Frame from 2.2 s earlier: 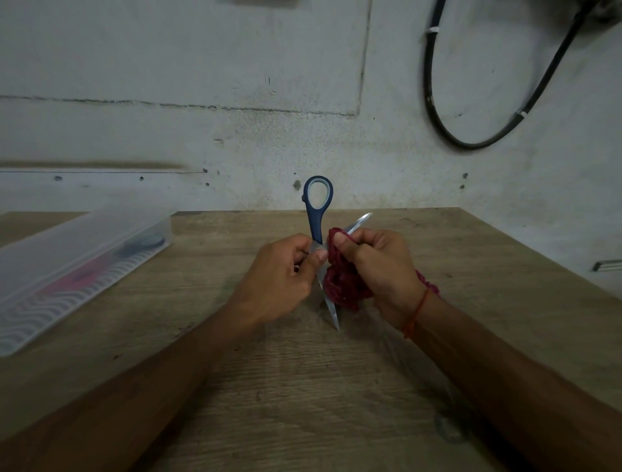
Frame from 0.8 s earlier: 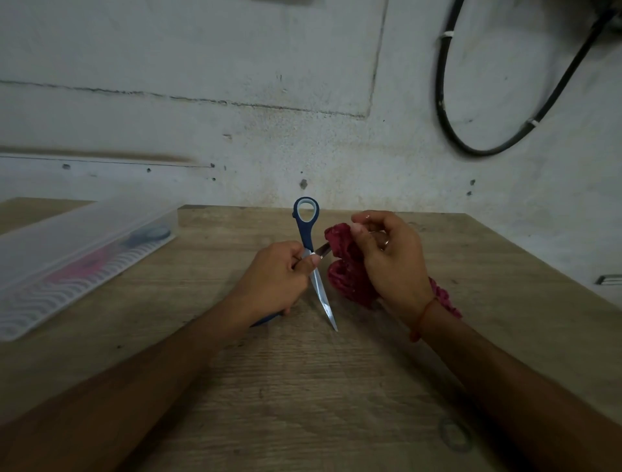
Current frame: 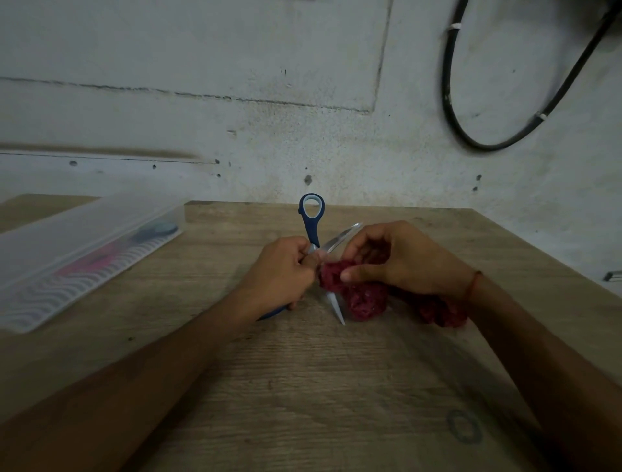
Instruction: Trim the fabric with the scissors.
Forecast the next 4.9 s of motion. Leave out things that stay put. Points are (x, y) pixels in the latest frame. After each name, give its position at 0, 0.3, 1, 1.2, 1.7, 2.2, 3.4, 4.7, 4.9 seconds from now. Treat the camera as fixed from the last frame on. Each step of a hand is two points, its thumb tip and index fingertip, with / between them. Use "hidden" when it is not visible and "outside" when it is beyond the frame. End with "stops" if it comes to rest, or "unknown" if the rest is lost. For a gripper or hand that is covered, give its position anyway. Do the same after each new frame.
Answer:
blue-handled scissors: (315, 250) (316, 250) (312, 256) (312, 258) (310, 257) (312, 260) (309, 254) (313, 262) (313, 263)
dark red fabric: (367, 295) (353, 272) (425, 275) (430, 279) (432, 283) (443, 281) (444, 291) (448, 292) (452, 291)
left hand: (324, 249)/(321, 266) (325, 248)/(320, 267) (327, 266)/(321, 268) (331, 272)/(320, 268) (328, 271)/(314, 270) (328, 271)/(318, 269) (309, 285)/(319, 281) (311, 278)/(316, 286) (315, 278)/(317, 283)
right hand: (340, 277)/(345, 261) (353, 231)/(352, 222) (339, 260)/(324, 233) (331, 262)/(315, 242) (328, 262)/(315, 244) (349, 244)/(338, 226) (320, 282)/(314, 275) (332, 273)/(321, 266) (334, 276)/(323, 269)

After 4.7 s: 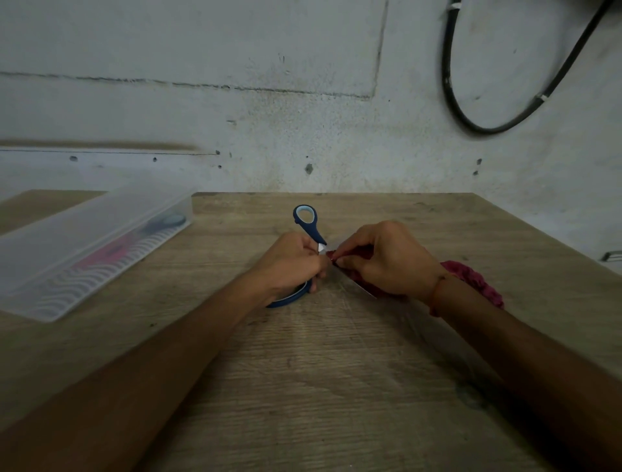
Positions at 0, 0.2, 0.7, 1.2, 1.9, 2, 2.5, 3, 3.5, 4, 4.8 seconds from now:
dark red fabric: (455, 272) (458, 272) (459, 272) (481, 282) (486, 289) (493, 289) (481, 291) (486, 292) (475, 284) (454, 275) (487, 286)
left hand: (320, 264)/(326, 271) (324, 264)/(327, 268) (337, 257)/(326, 266) (338, 257)/(322, 265) (337, 256)/(322, 269) (336, 256)/(323, 268) (331, 254)/(323, 269) (323, 249)/(321, 274) stops
right hand: (341, 258)/(330, 252) (343, 261)/(332, 255) (355, 273)/(336, 268) (376, 294)/(358, 294) (374, 290)/(357, 290) (381, 295)/(364, 296) (366, 284)/(353, 285) (375, 290)/(357, 292) (368, 285)/(351, 282) (344, 262)/(330, 256) (376, 295)/(361, 292)

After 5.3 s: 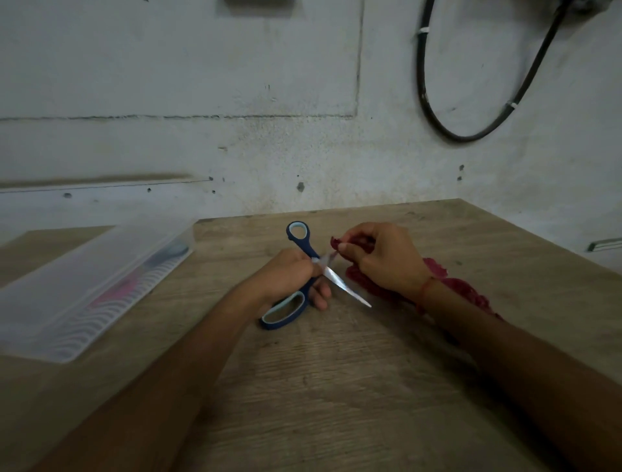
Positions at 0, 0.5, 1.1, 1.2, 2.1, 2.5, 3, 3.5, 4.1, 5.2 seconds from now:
left hand: (322, 263)/(328, 280) (326, 270)/(328, 285) (349, 284)/(325, 289) (355, 291)/(327, 293) (365, 291)/(334, 298) stops
right hand: (342, 246)/(340, 243) (337, 263)/(336, 261) (348, 253)/(344, 252) (340, 265)/(335, 264) (354, 248)/(352, 244) (358, 242)/(355, 239) (343, 260)/(339, 266) (358, 242)/(353, 245) (350, 254)/(348, 262) (357, 238)/(355, 248)

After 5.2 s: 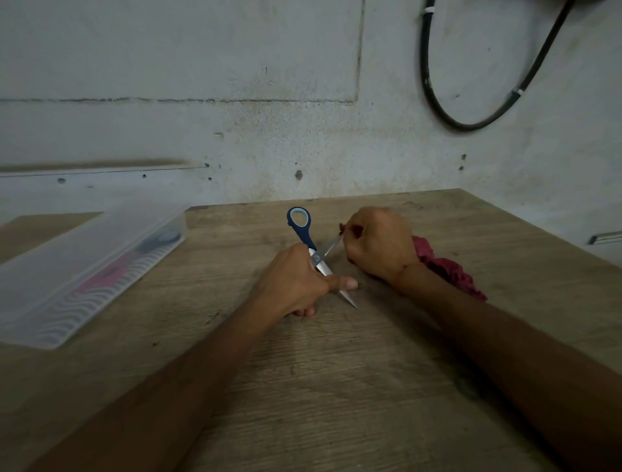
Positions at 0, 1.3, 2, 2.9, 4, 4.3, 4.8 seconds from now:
blue-handled scissors: (317, 260) (317, 262) (296, 219) (318, 246) (325, 233) (329, 234) (335, 233)
dark red fabric: (437, 267) (434, 277) (458, 266) (455, 285) (451, 285) (456, 285) (456, 286)
left hand: (355, 280)/(328, 285) (343, 276)/(331, 281) (317, 223)/(300, 221) (312, 249)/(303, 227) (336, 230)/(326, 250) (340, 235)/(339, 237) (345, 232)/(342, 245)
right hand: (351, 227)/(349, 238) (332, 257)/(335, 267) (394, 212)/(391, 209) (343, 231)/(340, 228) (355, 212)/(357, 197) (362, 210)/(361, 196) (350, 219)/(345, 211)

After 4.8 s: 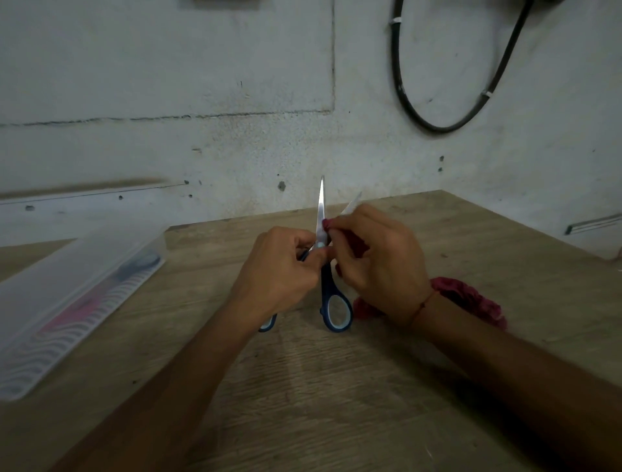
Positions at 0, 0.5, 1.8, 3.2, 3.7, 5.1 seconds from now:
dark red fabric: (449, 291) (446, 287) (448, 286) (446, 284) (443, 285) (417, 272)
left hand: (332, 243)/(329, 257) (337, 246)/(320, 270) (333, 244)/(311, 271) (331, 244)/(315, 271) (331, 244)/(315, 270) (326, 244)/(322, 261)
right hand: (336, 230)/(331, 222) (348, 218)/(343, 211) (347, 211)/(342, 206) (344, 214)/(340, 206) (340, 220)/(337, 210) (394, 193)/(396, 196)

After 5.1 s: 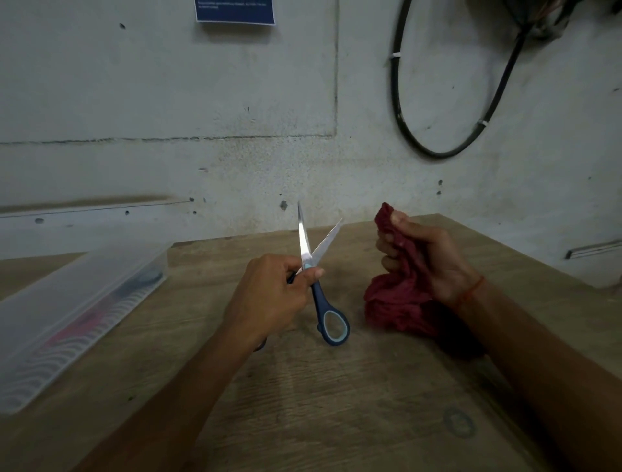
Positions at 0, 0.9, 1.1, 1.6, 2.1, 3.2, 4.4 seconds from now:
blue-handled scissors: (308, 264) (313, 263) (315, 262) (336, 267) (326, 270) (300, 257) (293, 256)
dark red fabric: (408, 297) (380, 313) (373, 318) (376, 329) (370, 311) (370, 311) (359, 311)
left hand: (322, 266)/(316, 283) (327, 266)/(322, 283) (329, 267)/(332, 274) (344, 270)/(338, 297) (341, 269)/(340, 289) (313, 255)/(308, 278) (315, 264)/(303, 251)
right hand: (387, 220)/(388, 223) (329, 258)/(333, 250) (323, 251)/(333, 244) (351, 225)/(339, 249) (334, 245)/(330, 247) (339, 248)/(337, 245) (323, 265)/(331, 245)

